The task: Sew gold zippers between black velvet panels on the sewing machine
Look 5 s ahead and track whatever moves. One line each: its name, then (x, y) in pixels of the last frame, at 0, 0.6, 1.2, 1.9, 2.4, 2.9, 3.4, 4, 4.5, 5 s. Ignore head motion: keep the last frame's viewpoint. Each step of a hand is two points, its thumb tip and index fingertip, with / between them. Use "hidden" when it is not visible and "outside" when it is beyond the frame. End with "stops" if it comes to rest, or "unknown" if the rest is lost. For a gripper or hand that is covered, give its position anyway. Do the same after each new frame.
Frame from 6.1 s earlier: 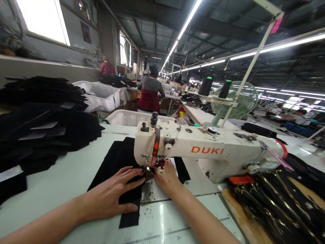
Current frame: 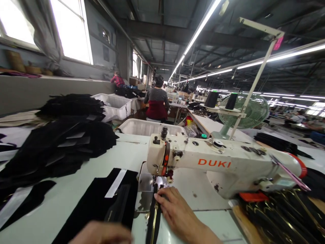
gold zipper with black tape: (154, 220) (160, 218) (158, 221) (157, 220) (157, 217) (157, 208) (158, 206) (157, 209) (158, 226) (154, 227)
black velvet panel with leather flap and white label: (104, 209) (133, 213) (127, 209) (127, 208) (127, 207) (130, 198) (129, 198) (130, 197) (122, 219) (128, 209)
left hand: (129, 216)/(133, 213) (146, 186)/(147, 177) (146, 225)/(156, 198) (146, 229)/(159, 201) (145, 230)/(158, 196) (140, 215)/(157, 190) (144, 211)/(154, 187) (145, 208)/(157, 185) outside/(153, 243) (138, 213)/(128, 227)
right hand: (162, 206)/(153, 198) (156, 213)/(151, 208) (154, 215)/(153, 203) (154, 218)/(151, 207) (158, 210)/(156, 195) (154, 199)/(154, 187) (156, 193)/(155, 183) (159, 192)/(156, 181) outside outside

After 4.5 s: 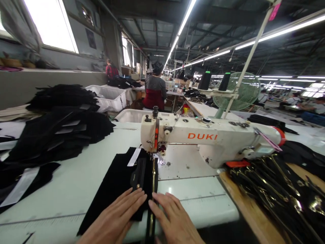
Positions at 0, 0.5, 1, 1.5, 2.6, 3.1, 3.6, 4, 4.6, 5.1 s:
gold zipper with black tape: (153, 190) (150, 191) (166, 175) (154, 195) (152, 184) (152, 175) (153, 177) (153, 181) (152, 177) (152, 169)
black velvet panel with leather flap and white label: (121, 186) (124, 176) (127, 173) (121, 190) (121, 185) (123, 178) (125, 173) (127, 177) (123, 174) (127, 163)
left hand: (128, 219)/(148, 200) (132, 177)/(126, 189) (132, 177)/(128, 187) (126, 221)/(154, 206) (140, 218)/(158, 208) unknown
right hand: (155, 232)/(148, 206) (149, 243)/(141, 207) (170, 176)/(166, 181) (157, 228)/(148, 222) (164, 186)/(150, 175) (155, 173)/(147, 170) (160, 164)/(154, 163) (157, 155)/(156, 157) (160, 172)/(152, 167) (161, 171)/(152, 166)

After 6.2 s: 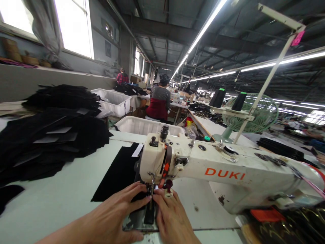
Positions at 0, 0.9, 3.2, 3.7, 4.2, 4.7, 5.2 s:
gold zipper with black tape: (152, 186) (152, 188) (153, 234) (145, 238) (148, 235) (150, 230) (150, 233)
black velvet panel with leather flap and white label: (121, 175) (122, 179) (190, 213) (189, 233) (187, 240) (188, 235) (185, 229)
plain black velvet panel: (69, 123) (69, 123) (49, 130) (33, 155) (105, 227) (107, 226) (109, 226)
left hand: (137, 238)/(150, 197) (138, 199)/(142, 182) (35, 136)/(28, 133) (58, 157)/(38, 173) outside outside/(150, 227) outside/(154, 212)
right hand: (162, 210)/(152, 196) (166, 205)/(157, 197) (160, 222)/(148, 214) (152, 239)/(142, 221) outside/(141, 224) outside/(145, 233) (155, 218)/(147, 203)

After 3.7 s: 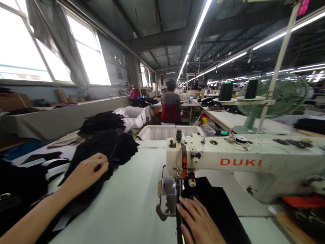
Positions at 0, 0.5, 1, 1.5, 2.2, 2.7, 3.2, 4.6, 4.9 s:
gold zipper with black tape: (180, 217) (182, 214) (183, 211) (183, 213) (182, 207) (181, 207) (180, 202) (187, 215) (183, 216)
black velvet panel with leather flap and white label: (216, 213) (214, 218) (214, 214) (212, 210) (209, 203) (210, 205) (206, 197) (219, 222) (215, 221)
plain black velvet panel: (91, 166) (148, 216) (150, 216) (151, 216) (151, 213) (150, 213) (151, 206) (145, 212) (144, 213)
left hand: (112, 163)/(103, 174) (174, 230)/(177, 227) (171, 227)/(182, 208) (178, 221)/(183, 198) (170, 220)/(182, 200) (169, 216)/(181, 202) (169, 208)/(180, 188) outside/(175, 235) outside
right hand: (186, 219)/(175, 205) (189, 226)/(175, 206) (180, 225)/(179, 213) (185, 203)/(176, 192) (182, 205)/(179, 198) (183, 208)/(179, 198) (183, 194)/(177, 187) (198, 241)/(192, 242) outside

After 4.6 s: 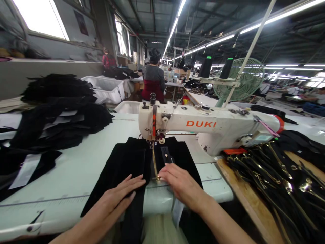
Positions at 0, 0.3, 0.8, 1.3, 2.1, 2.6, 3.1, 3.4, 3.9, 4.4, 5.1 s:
gold zipper with black tape: (154, 165) (152, 168) (153, 166) (153, 168) (152, 163) (151, 155) (150, 146) (150, 141) stops
black velvet panel with leather flap and white label: (178, 166) (176, 168) (178, 167) (177, 167) (175, 163) (172, 155) (171, 150) (171, 146) (172, 145) (173, 146) (171, 143)
plain black velvet panel: (121, 175) (118, 176) (120, 175) (120, 176) hidden hidden hidden (126, 146) (128, 143) stops
left hand: (131, 194)/(143, 179) (131, 201)/(146, 184) (127, 206)/(153, 188) (129, 207)/(154, 192) unknown
right hand: (160, 179)/(155, 180) (155, 195)/(151, 192) (156, 192)/(148, 190) (156, 193)/(150, 186) (153, 183)/(151, 186) (148, 170)/(149, 171) (152, 160)/(149, 160) (154, 155)/(148, 153) (156, 152)/(155, 145) (156, 150)/(155, 145) (155, 151)/(151, 148)

